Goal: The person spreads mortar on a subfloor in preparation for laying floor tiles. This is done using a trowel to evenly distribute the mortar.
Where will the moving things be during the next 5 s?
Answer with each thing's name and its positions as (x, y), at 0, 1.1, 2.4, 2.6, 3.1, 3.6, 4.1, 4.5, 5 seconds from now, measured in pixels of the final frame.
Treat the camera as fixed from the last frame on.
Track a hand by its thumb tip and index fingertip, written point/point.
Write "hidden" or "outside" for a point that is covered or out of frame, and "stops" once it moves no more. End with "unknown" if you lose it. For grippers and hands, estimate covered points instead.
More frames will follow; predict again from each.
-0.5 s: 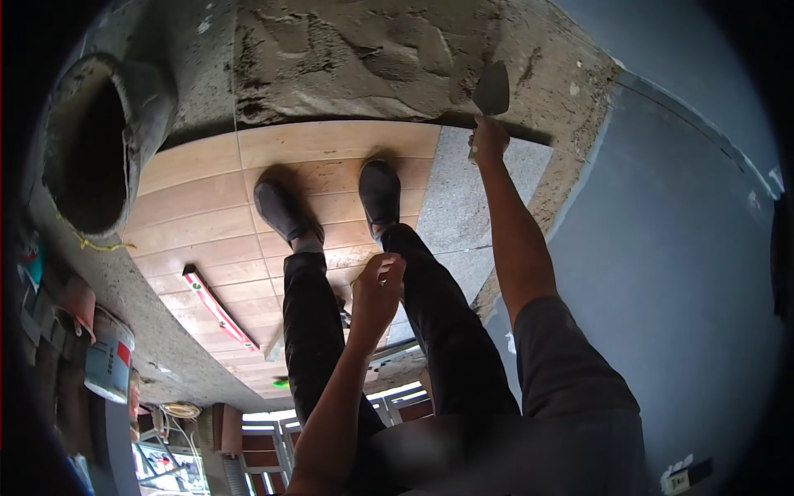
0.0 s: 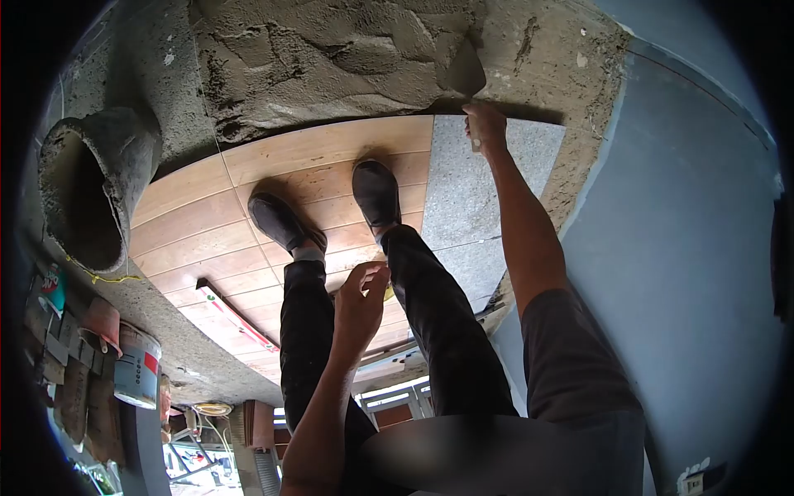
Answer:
metal trowel with wooden handle: (466, 78) (261, 99) (242, 121) (243, 117) (236, 120) (241, 128) (337, 43) (490, 51) (464, 35)
right hand: (466, 104)/(469, 108) (311, 105)/(307, 91) (278, 112)/(279, 100) (278, 109)/(278, 97) (274, 115)/(272, 101) (278, 121)/(279, 109) (367, 84)/(376, 83) (487, 75)/(488, 82) (473, 57)/(468, 60)

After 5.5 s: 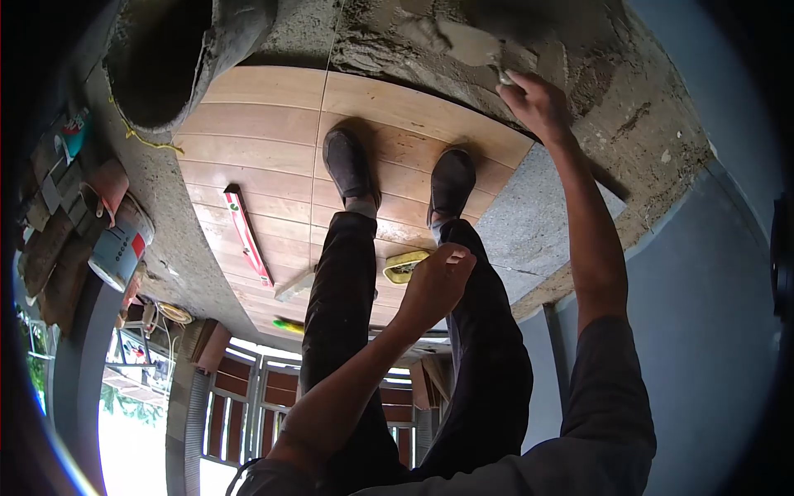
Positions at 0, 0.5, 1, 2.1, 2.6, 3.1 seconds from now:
metal trowel with wooden handle: (474, 47) (444, 60) (441, 67) (389, 44) (402, 1) outside
left hand: (472, 259)/(466, 255) (473, 257)/(468, 252) (474, 256)/(470, 251) (467, 244)/(465, 242) stops
right hand: (507, 87)/(512, 79) (485, 91)/(487, 83) (487, 79)/(486, 65) (438, 53)/(446, 49) (452, 17)/(455, 8) outside

